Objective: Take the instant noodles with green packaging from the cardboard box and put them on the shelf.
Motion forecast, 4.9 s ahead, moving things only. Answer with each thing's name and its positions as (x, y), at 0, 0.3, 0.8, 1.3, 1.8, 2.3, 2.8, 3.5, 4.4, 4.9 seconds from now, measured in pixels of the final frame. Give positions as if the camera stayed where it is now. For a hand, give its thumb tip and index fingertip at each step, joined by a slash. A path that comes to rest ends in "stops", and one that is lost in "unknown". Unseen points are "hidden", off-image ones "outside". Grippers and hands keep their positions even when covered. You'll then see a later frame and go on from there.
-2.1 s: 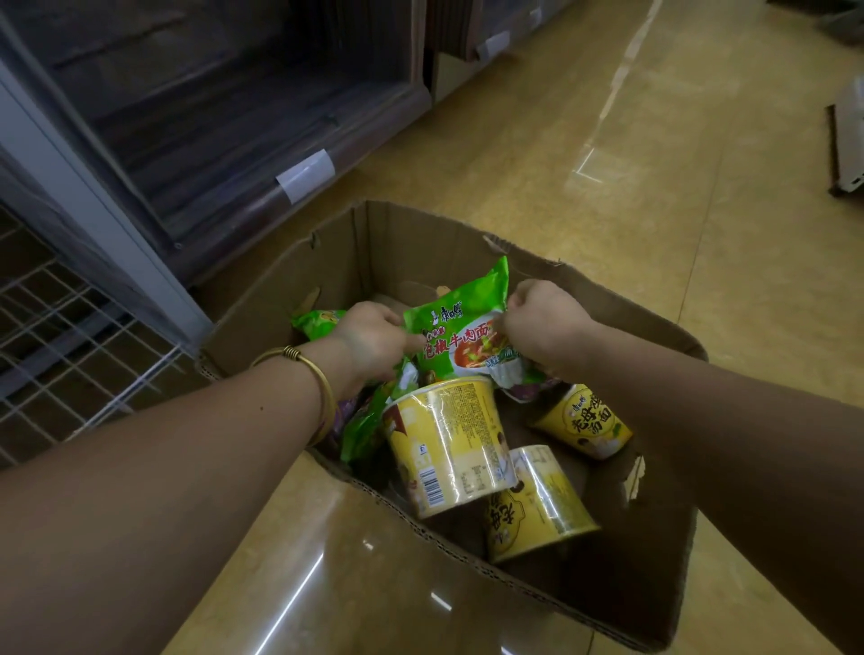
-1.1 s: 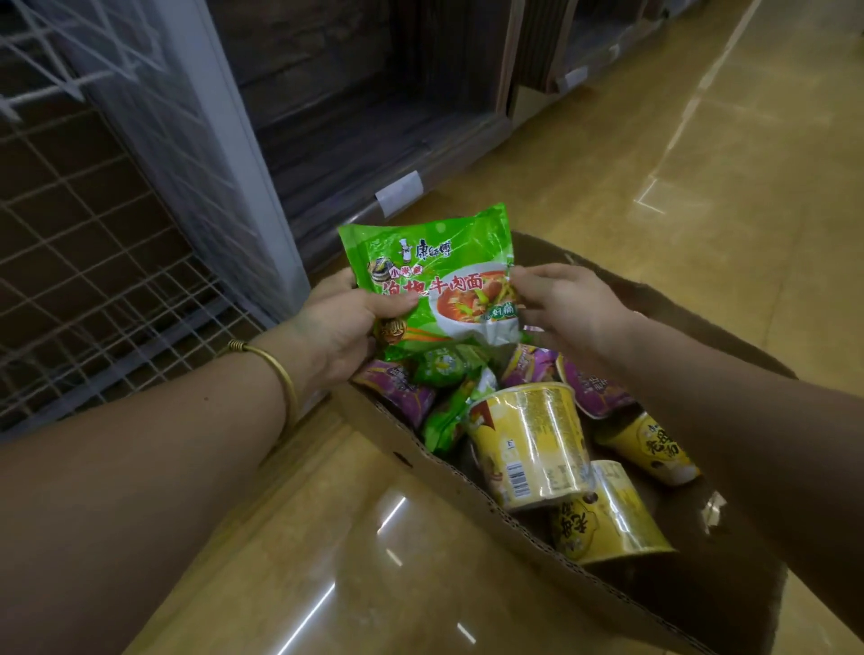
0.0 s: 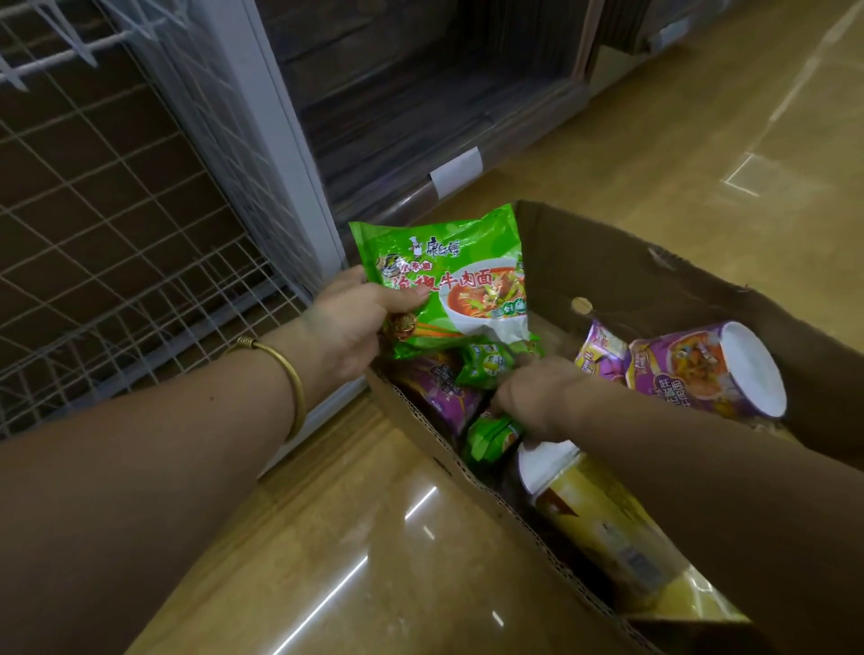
green instant noodle packet: (445, 280) (431, 282) (418, 287) (396, 312) (382, 329) (389, 341) (420, 331) (373, 340) hidden hidden
green instant noodle packet: (493, 435) (509, 426) (522, 359) (549, 309) (535, 315) (522, 327) (545, 331) (607, 331) hidden hidden
left hand: (430, 301)/(426, 280) (421, 301)/(412, 277) (404, 306)/(397, 279) (385, 328)/(380, 298) (374, 345)/(376, 320) (381, 355)/(388, 329) (396, 351)/(407, 323) (347, 357)/(359, 338) unknown
right hand: (524, 442)/(497, 405) (544, 390)/(506, 378) (571, 357)/(547, 332) (592, 297)/(580, 288) (579, 298)/(568, 301) (561, 296)/(578, 290) (495, 345)/(531, 329) (648, 335)/(626, 324) unknown

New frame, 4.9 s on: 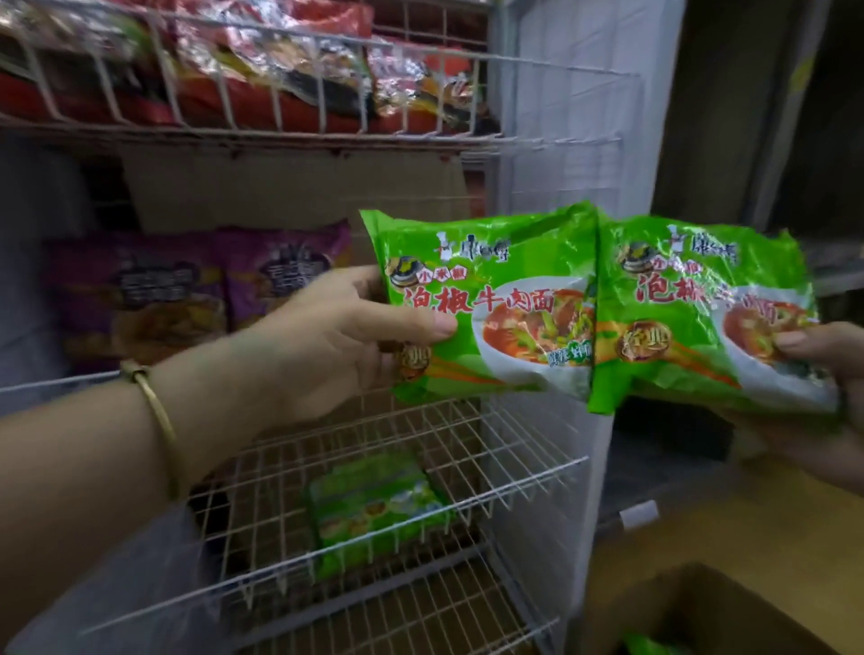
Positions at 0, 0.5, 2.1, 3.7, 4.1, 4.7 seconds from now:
green instant noodle packet: hidden hidden (356, 403) (319, 407) (316, 410) (295, 403)

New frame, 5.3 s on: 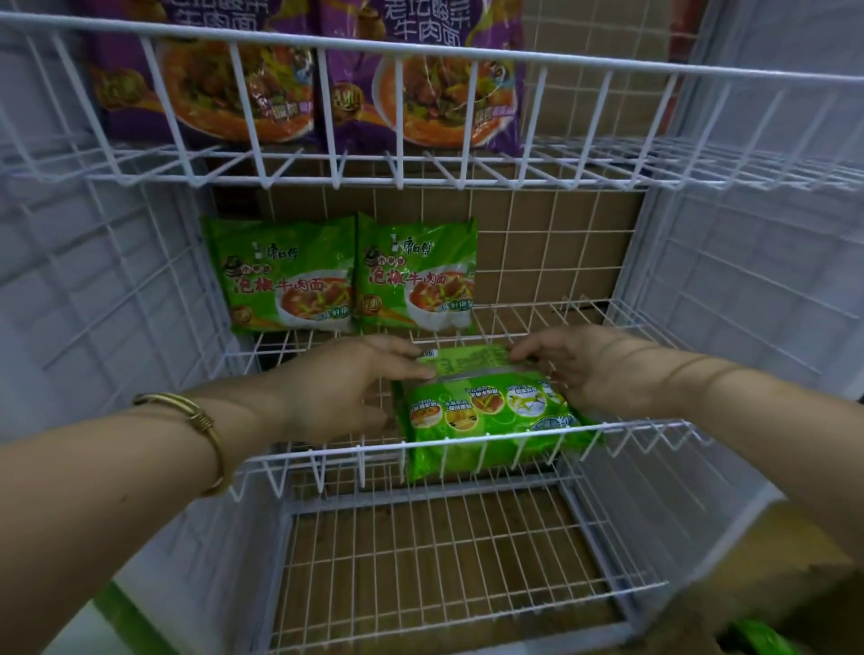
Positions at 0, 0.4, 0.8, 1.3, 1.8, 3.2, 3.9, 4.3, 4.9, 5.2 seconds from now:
green instant noodle packet: (486, 408) (473, 334) (464, 307) (460, 300) (382, 293) (260, 275) (303, 294) hidden hidden hidden
left hand: (388, 411)/(439, 365) (397, 345)/(414, 339) (398, 303)/(398, 301) (414, 323)/(403, 307) (328, 315)/(319, 316) (277, 330)/(268, 307) (621, 351)/(652, 348) (838, 484)/(853, 465) outside outside
right hand: (547, 380)/(507, 355) (530, 346)/(519, 334) (519, 305)/(506, 311) (489, 317)/(495, 311) (412, 314)/(427, 312) (337, 317)/(349, 333) (646, 370)/(642, 366) outside outside outside

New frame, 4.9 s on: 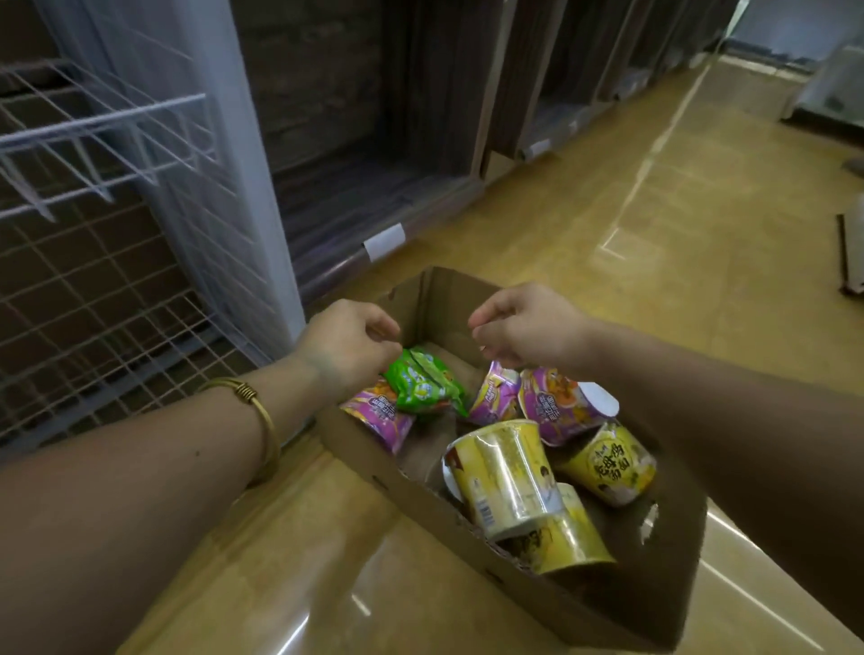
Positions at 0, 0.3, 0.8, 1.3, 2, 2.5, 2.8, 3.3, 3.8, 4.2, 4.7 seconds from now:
green instant noodle packet: (424, 381) (424, 381) (417, 380) (407, 382) (439, 336) (434, 342) (402, 350) (378, 331) (384, 340) (365, 327) (362, 325)
green instant noodle packet: hidden hidden hidden (427, 396) (427, 396) (427, 396) (427, 396) (427, 396) (427, 396) (427, 396) (423, 368)
left hand: (400, 348)/(400, 342) (424, 363)/(426, 353) (430, 369)/(398, 366) (421, 368)/(395, 369) (396, 317)/(386, 335) (429, 371)/(415, 342) (396, 368)/(387, 345) (396, 346)/(368, 329) (402, 351)/(370, 333) (383, 341)/(358, 329) (382, 338)/(356, 325)
right hand: (476, 334)/(473, 331) (490, 342)/(482, 340) (467, 362)/(466, 366) (448, 384)/(454, 368) (454, 341)/(455, 328) (470, 299)/(447, 330) (445, 294)/(429, 333) (445, 354)/(431, 360) (438, 402)/(425, 376) (443, 426)/(402, 367) (425, 389)/(406, 359)

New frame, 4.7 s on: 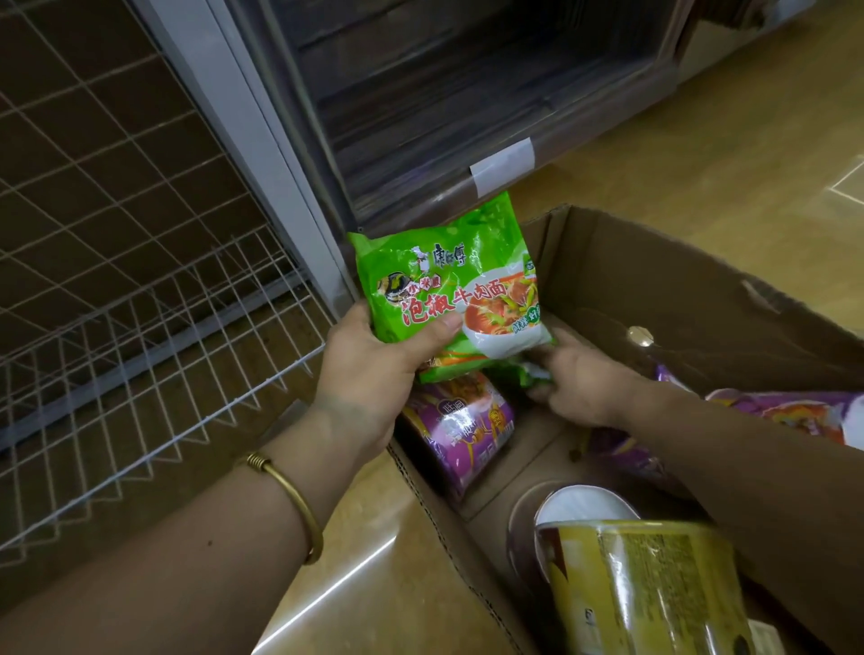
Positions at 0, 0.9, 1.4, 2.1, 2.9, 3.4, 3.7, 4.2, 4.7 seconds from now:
green instant noodle packet: (450, 290) (450, 292) (461, 317) (413, 347) (428, 349) (428, 346) (433, 346) (444, 347) (430, 348)
green instant noodle packet: (529, 369) (571, 314) (662, 301) (558, 344) (558, 314) (598, 329) (598, 333) (602, 295) (576, 333)
left hand: (460, 326)/(429, 296) (462, 331)/(429, 301) (483, 348)/(439, 314) (447, 370)/(443, 339) (430, 363)/(440, 332) stops
right hand: (530, 392)/(510, 343) (566, 329)/(588, 304) (677, 298)/(679, 294) (634, 290)/(590, 296) (590, 335)/(579, 310) (637, 346)/(593, 320) (633, 332)/(602, 294) (650, 342)/(661, 306) (649, 316)/(603, 311)

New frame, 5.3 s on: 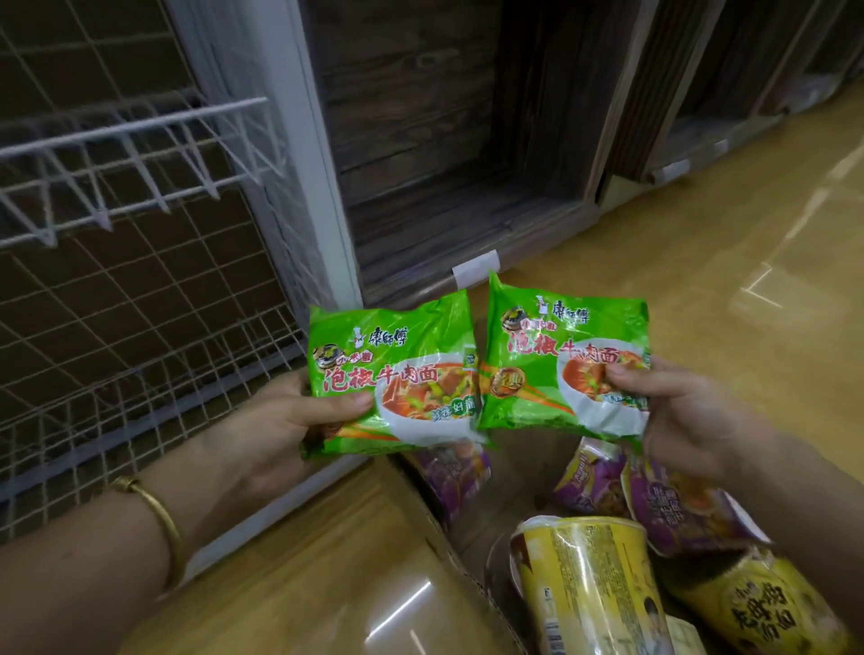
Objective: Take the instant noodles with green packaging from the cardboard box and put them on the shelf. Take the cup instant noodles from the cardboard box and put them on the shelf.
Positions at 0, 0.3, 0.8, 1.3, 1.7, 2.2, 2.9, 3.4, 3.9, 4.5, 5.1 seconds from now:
green instant noodle packet: (396, 375) (321, 346) (132, 174) hidden hidden outside outside outside outside outside hidden
green instant noodle packet: (567, 362) (534, 344) (509, 204) outside outside outside outside outside outside stops
left hand: (386, 411)/(388, 385) (292, 410)/(326, 359) (61, 286)/(156, 204) unknown
right hand: (601, 375)/(576, 364) (590, 372)/(539, 342) (641, 265)/(529, 242) outside outside outside outside outside outside outside (239, 173)/(251, 190)

